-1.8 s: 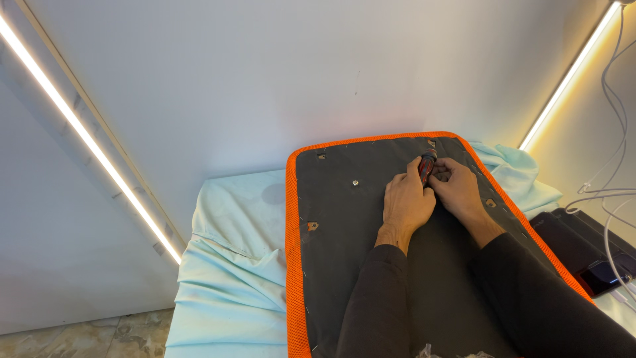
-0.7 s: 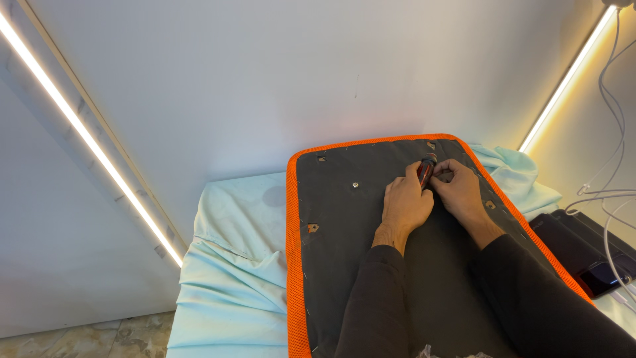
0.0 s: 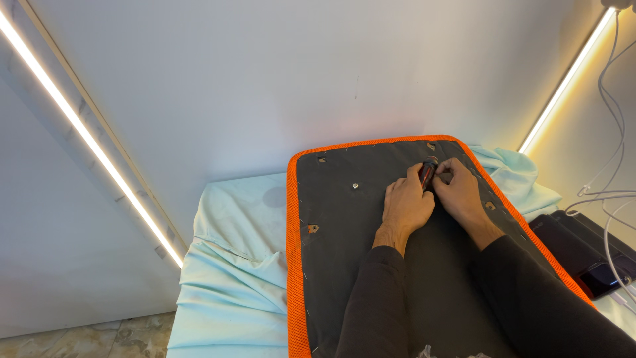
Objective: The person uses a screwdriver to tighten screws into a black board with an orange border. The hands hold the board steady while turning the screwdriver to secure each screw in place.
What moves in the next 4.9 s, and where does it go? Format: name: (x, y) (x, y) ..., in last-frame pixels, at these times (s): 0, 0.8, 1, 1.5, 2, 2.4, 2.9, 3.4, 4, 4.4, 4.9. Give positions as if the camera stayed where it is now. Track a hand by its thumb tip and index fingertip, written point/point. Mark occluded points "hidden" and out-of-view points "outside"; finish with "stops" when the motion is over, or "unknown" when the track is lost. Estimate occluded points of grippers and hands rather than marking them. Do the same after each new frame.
right hand: (435, 179)/(441, 174) (429, 175)/(431, 168) (432, 174)/(433, 168) (428, 173)/(432, 169) (430, 173)/(434, 171) (431, 172)/(431, 165) (430, 173)/(431, 168) (428, 176)/(430, 170) (426, 178)/(429, 170) (430, 174)/(431, 168) (431, 175)/(438, 168)

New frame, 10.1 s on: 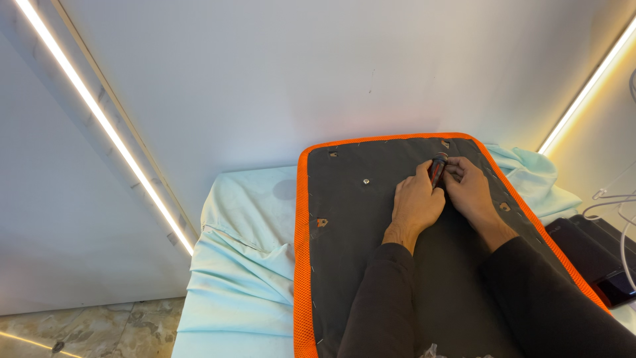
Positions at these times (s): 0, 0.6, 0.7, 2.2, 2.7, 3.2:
red and black screwdriver: (435, 173) (434, 173) (425, 168) (489, 132) (488, 131) (475, 130)
left hand: (435, 192)/(427, 163) (433, 188)/(426, 164) (429, 182)/(418, 157) (414, 173)/(418, 166) (426, 192)/(428, 182) (455, 204)/(441, 177)
right hand: (444, 170)/(443, 163) (440, 173)/(442, 167) (437, 173)/(440, 170) (468, 147)/(491, 133) (469, 146)/(488, 130) (453, 149)/(462, 138)

